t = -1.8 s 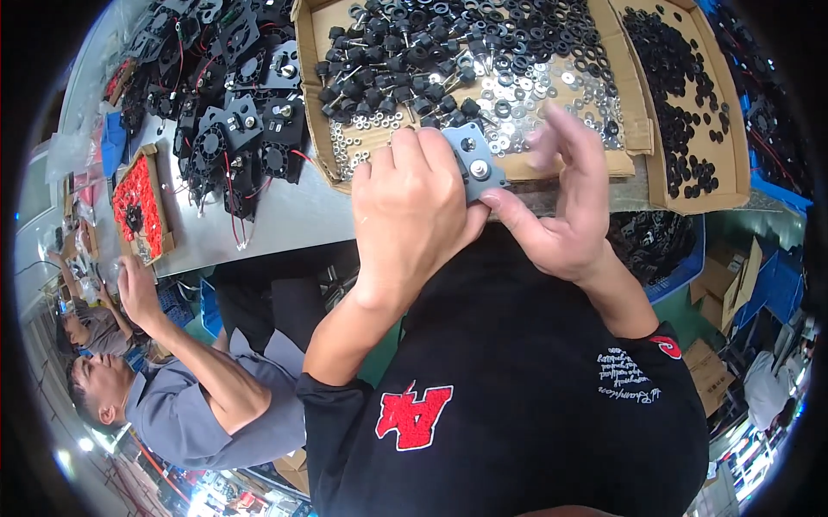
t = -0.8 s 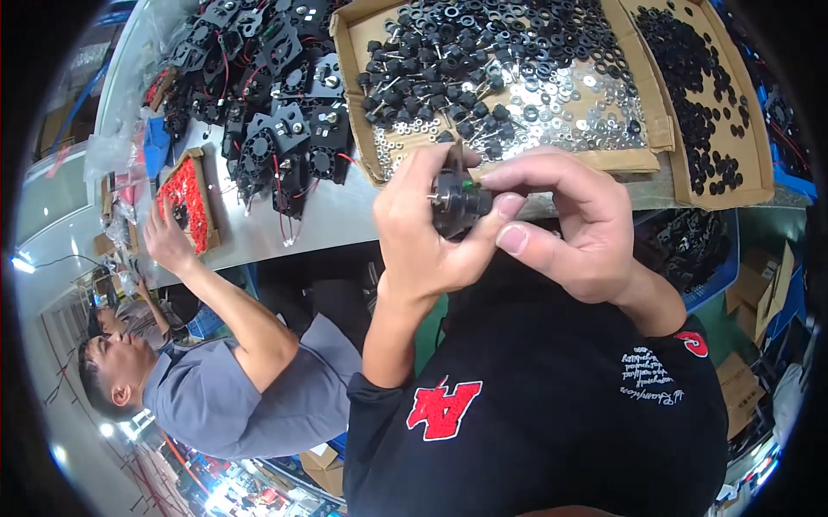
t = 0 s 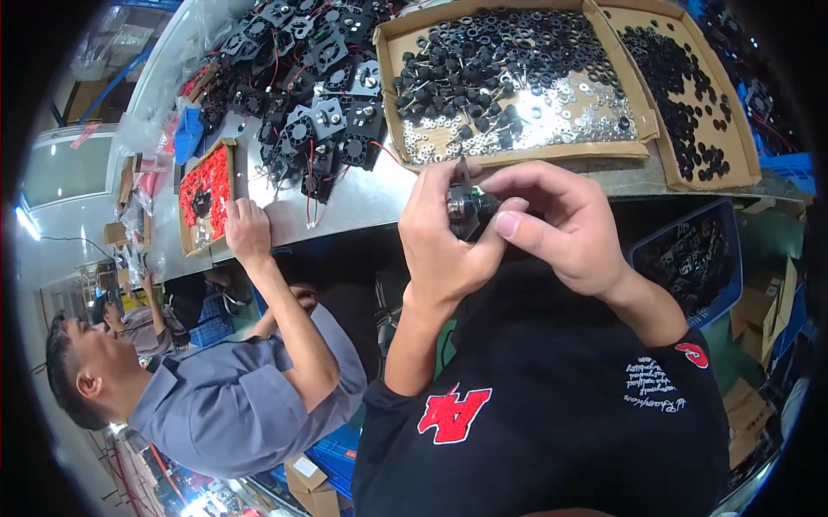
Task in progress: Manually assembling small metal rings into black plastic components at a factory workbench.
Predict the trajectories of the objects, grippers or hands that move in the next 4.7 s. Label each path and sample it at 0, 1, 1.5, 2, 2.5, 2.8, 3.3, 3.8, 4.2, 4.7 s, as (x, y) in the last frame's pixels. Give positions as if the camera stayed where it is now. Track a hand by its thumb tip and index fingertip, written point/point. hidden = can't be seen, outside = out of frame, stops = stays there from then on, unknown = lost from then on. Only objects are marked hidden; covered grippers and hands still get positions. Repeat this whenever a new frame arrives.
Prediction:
black fan bracket assembly with wires: (464, 204) (406, 173) (289, 111) hidden hidden hidden hidden hidden hidden hidden
black fan bracket assembly with wires: hidden hidden hidden hidden hidden (569, 78) (498, 132) (369, 167) (388, 182) (421, 178)
left hand: (513, 201)/(473, 170) (443, 160)/(391, 151) (316, 98)/(282, 110) (379, 135)/(368, 124) (527, 198)/(520, 192) (582, 135)/(529, 65) (489, 129)/(479, 109) (404, 159)/(384, 150) (405, 176)/(405, 150) (466, 166)/(468, 161)
right hand: (505, 220)/(489, 190) (554, 214)/(553, 188) (738, 121)/(734, 117) (725, 71)/(735, 65) unknown

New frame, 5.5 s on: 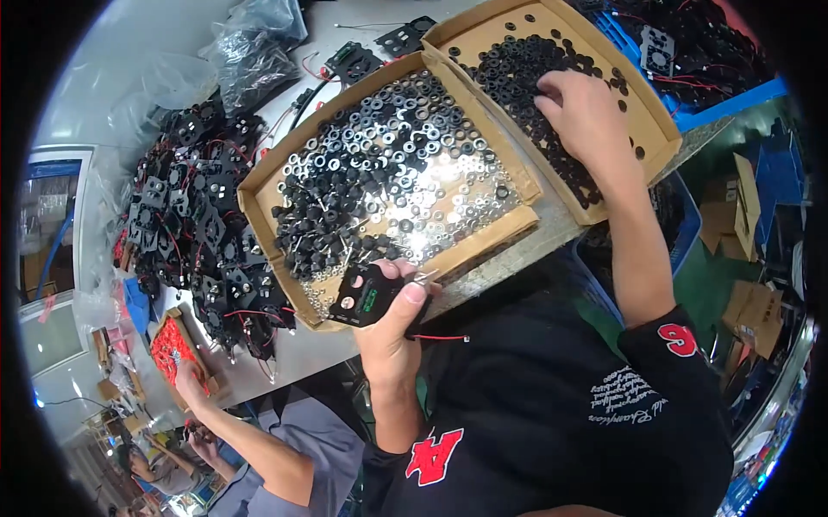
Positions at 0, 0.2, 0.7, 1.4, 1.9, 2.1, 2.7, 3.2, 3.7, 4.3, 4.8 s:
black fan bracket assembly with wires: (373, 297) (372, 300) (370, 314) (355, 336) (350, 349) (355, 349) (342, 360) (366, 363) (391, 356) (385, 329) (385, 318)
black knob screw: (428, 283) (423, 285) (422, 293) (379, 314) (355, 341) (352, 343) (344, 359) (370, 361) (393, 367) (392, 337) (398, 334)
black plastic washer: hidden hidden (428, 287) (378, 310) (363, 331) (358, 339) (343, 359) hidden hidden hidden hidden
black ring washer: hidden hidden hidden hidden hidden hidden hidden hidden hidden (383, 279) (378, 343)
left hand: (419, 291)/(388, 270) (422, 292)/(391, 272) (420, 297)/(398, 286) (312, 326)/(365, 305) (298, 361)/(371, 309) (298, 356)/(370, 307) (293, 381)/(366, 313) (417, 364)/(345, 318) (399, 339)/(358, 323) (389, 322)/(348, 304) (384, 333)/(349, 307)
right hand: (544, 95)/(548, 85) (550, 95)/(558, 85) (445, 299)/(430, 276) (387, 316)/(359, 297) (372, 347)/(357, 331) (371, 343)/(353, 334) (359, 367)/(349, 350) (380, 363)/(359, 307) (420, 192)/(424, 166) (383, 289)/(376, 261) (391, 352)/(368, 334)

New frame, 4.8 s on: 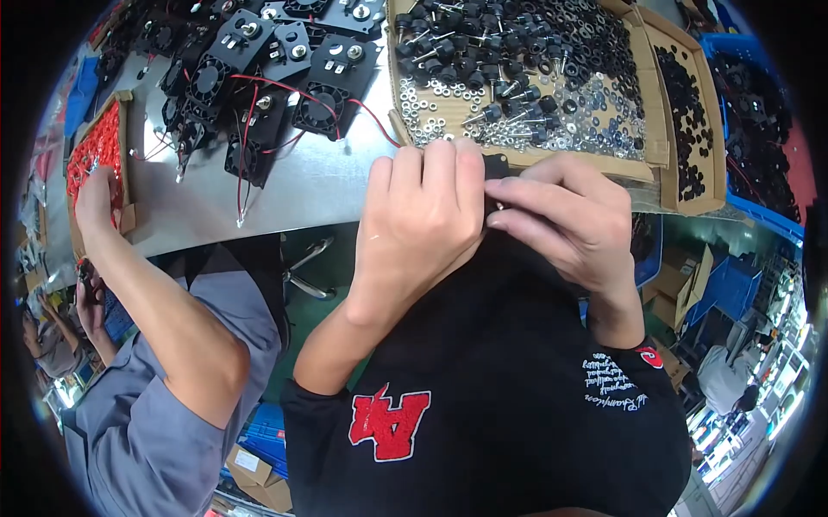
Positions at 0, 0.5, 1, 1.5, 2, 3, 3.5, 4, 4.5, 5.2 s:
black fan bracket assembly with wires: (492, 181) (502, 183) (481, 207) (495, 202) (506, 206) (515, 183) (516, 181) (521, 185) (461, 210) (464, 174)
black knob screw: (499, 207) (505, 209) (482, 219) (498, 211) (507, 216) (518, 200) (523, 192) (530, 197) (465, 224) (473, 184)
black ring washer: (495, 204) (503, 207) (482, 217) (498, 211) (508, 216) hidden hidden hidden hidden hidden
silver metal washer: hidden hidden hidden hidden hidden (534, 195) (523, 192) (530, 197) (465, 224) (473, 184)
left hand: (461, 201)/(457, 144) (466, 182)/(462, 162) (474, 205)/(453, 163) (494, 205)/(471, 166) (504, 210)/(485, 170) (486, 186)/(483, 161) (491, 189)/(484, 153) (500, 205)/(502, 150) (466, 194)/(433, 166) (464, 168)/(420, 147)
right hand: (499, 223)/(498, 186) (509, 224)/(509, 188) (601, 100)/(606, 87) (596, 95)/(598, 81) (612, 94)/(605, 78) (538, 201)/(540, 192) (546, 213)/(540, 177) (538, 230)/(544, 176) (468, 130)/(469, 118) (557, 133)/(539, 110)

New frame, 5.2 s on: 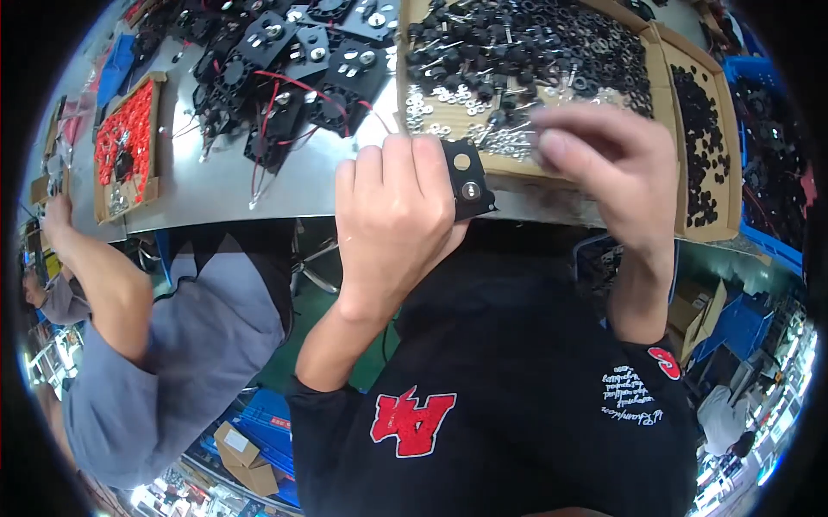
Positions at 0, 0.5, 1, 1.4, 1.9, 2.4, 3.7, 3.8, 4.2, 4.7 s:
black fan bracket assembly with wires: (463, 180) (537, 158) (531, 161) (533, 161) (526, 164) (512, 156) (485, 151) (471, 155) (444, 182) (359, 150)
black knob screw: (471, 190) (496, 184) (521, 179) (540, 175) (531, 171) (516, 164) (497, 160) (488, 164) (459, 183) hidden
silver metal washer: (471, 190) (496, 184) (521, 179) (540, 175) (531, 171) (516, 164) (483, 156) hidden hidden hidden
small silver nut: hidden (556, 175) (550, 175) (540, 175) (538, 168) (516, 164) (478, 156) (463, 161) (431, 179) hidden
left hand: (465, 174)/(421, 151) (505, 143)/(499, 139) (505, 149)/(499, 134) (498, 154)/(497, 139) (499, 163)/(498, 134) (490, 173)/(489, 135) (520, 156)/(484, 114) (515, 159)/(478, 122) (508, 171)/(461, 150) (420, 135)/(356, 116)
right hand: (551, 143)/(535, 120) (570, 184)/(566, 162) (564, 184)/(565, 164) (547, 190)/(557, 150) (546, 206)/(568, 131) (540, 189)/(570, 128) (551, 188)/(581, 121) (550, 202)/(555, 143) (535, 225)/(538, 160) (555, 233)/(569, 195)

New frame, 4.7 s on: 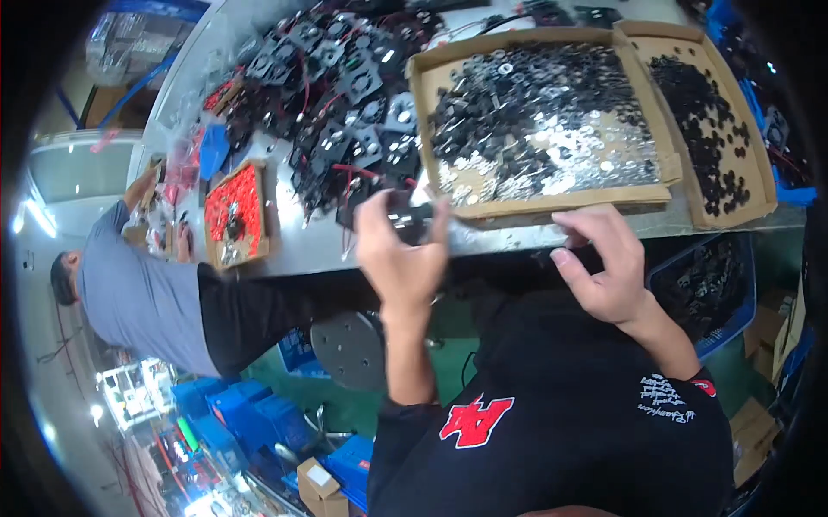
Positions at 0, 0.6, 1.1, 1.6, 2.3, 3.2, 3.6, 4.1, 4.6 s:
black fan bracket assembly with wires: (406, 217) (310, 157) hidden hidden hidden hidden hidden hidden hidden
black fan bracket assembly with wires: hidden hidden hidden hidden hidden (531, 199) (503, 218) (500, 233) (480, 221)
black fan bracket assembly with wires: hidden hidden hidden hidden (739, 101) (751, 92) (735, 104) (730, 55) hidden
left hand: (446, 200)/(400, 194) (325, 149)/(291, 159) (446, 244)/(440, 240) (518, 260)/(515, 257) (542, 249)/(538, 246) (534, 181)/(532, 163) (526, 228)/(517, 187) (518, 235)/(498, 193) (529, 212)/(467, 189)
right hand: (561, 254)/(559, 220) (753, 142)/(756, 137) unknown

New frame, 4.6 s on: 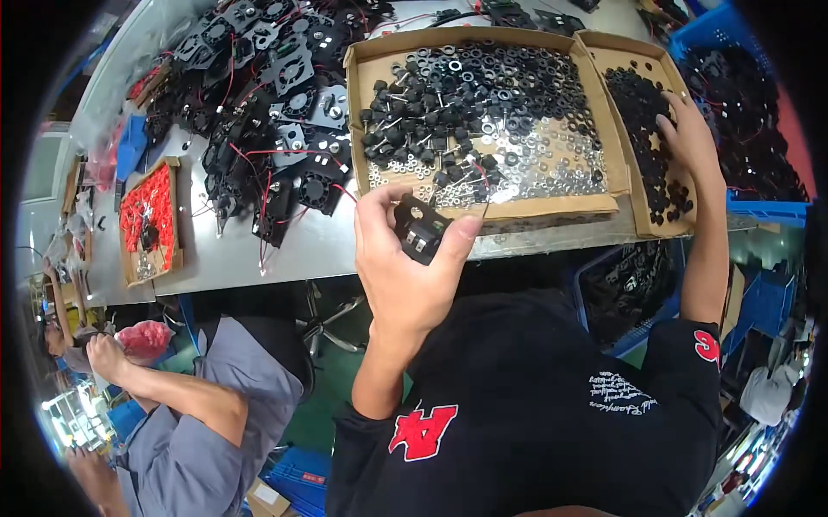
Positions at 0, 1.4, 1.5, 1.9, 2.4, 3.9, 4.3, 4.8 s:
black fan bracket assembly with wires: (422, 229) (394, 200) (396, 198) (422, 199) (462, 210) (461, 244) (471, 248) (437, 245)
black knob screw: hidden (483, 178) (486, 177) (497, 194) (507, 186) (500, 218) (498, 221) (510, 223)
left hand: (479, 220)/(406, 192) (430, 206)/(399, 166) (429, 203)/(399, 165) (447, 200)/(402, 146) (488, 206)/(472, 174) (495, 239)/(468, 178) (503, 237)/(476, 177) (494, 256)/(445, 181)
right hand: (666, 109)/(668, 87) (476, 191)/(486, 161) (481, 188)/(491, 159) (491, 204)/(492, 173) (516, 206)/(516, 175) (511, 221)/(494, 198) (505, 219)/(487, 210) (524, 199)/(495, 189)

